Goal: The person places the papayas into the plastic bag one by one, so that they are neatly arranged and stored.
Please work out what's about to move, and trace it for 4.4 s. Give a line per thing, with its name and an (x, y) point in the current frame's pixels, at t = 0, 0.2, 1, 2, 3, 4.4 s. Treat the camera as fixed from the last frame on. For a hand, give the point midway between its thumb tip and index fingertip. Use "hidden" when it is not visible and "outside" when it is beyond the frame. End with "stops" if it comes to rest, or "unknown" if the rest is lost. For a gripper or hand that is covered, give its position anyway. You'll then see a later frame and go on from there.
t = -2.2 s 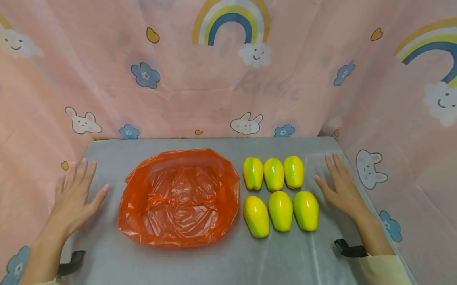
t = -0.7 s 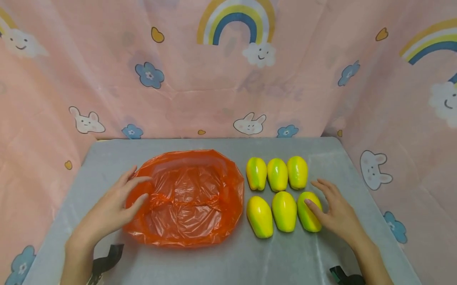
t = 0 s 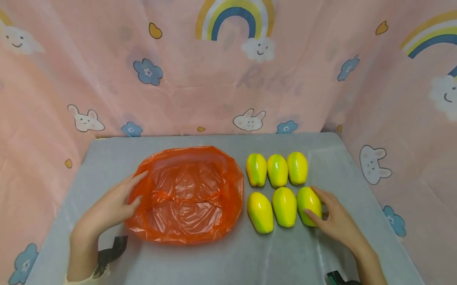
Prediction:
yellow-green papaya: (309, 207) (310, 206) (316, 195) (275, 176) (225, 166) (180, 174)
right hand: (312, 197) (312, 197) (323, 187) (283, 171) (231, 161) (183, 168)

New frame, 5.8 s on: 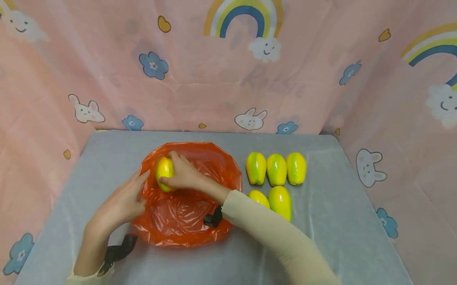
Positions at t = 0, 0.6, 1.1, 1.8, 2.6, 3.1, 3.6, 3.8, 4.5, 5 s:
right hand: (171, 166) (169, 167) (171, 168) (175, 177) (208, 181) (249, 181) (271, 184) (276, 187) (283, 191) (282, 192)

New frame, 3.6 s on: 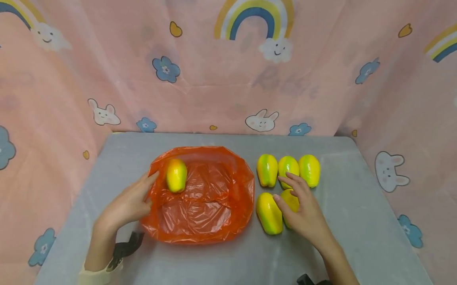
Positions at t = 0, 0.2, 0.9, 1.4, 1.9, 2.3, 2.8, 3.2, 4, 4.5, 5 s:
yellow-green papaya: (291, 206) (291, 206) (291, 206) (292, 208) (292, 208) (294, 207) (294, 198) (284, 191) (260, 179) (241, 174) (222, 170)
right hand: (283, 187) (288, 190) (295, 194) (294, 196) (295, 198) (298, 196) (300, 189) (292, 181) (268, 172) (247, 167) (228, 163)

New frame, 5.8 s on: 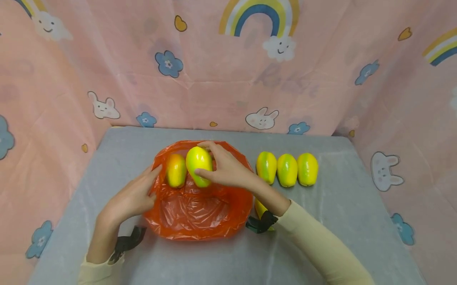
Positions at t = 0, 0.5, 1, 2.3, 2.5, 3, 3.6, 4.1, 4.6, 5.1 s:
right hand: (204, 158) (195, 157) (200, 157) (203, 159) (205, 161) (210, 164) (222, 170) (238, 176) (262, 185) (269, 195)

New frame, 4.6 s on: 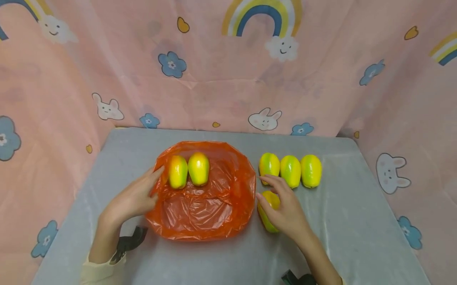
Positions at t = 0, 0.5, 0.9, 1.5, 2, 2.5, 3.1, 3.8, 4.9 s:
yellow-green papaya: (270, 211) (270, 211) (271, 211) (271, 211) (270, 208) (273, 199) (266, 182) (233, 168) (211, 163)
right hand: (265, 187) (272, 197) (273, 201) (276, 202) (276, 200) (281, 191) (276, 176) (239, 161) (217, 156)

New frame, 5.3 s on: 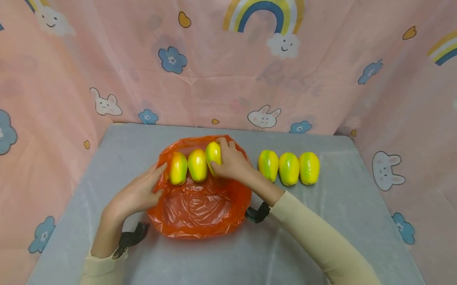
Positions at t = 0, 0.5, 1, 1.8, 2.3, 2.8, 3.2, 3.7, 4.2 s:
right hand: (221, 152) (222, 151) (223, 156) (224, 156) (232, 156) (257, 153) (280, 153) (299, 150) (314, 153)

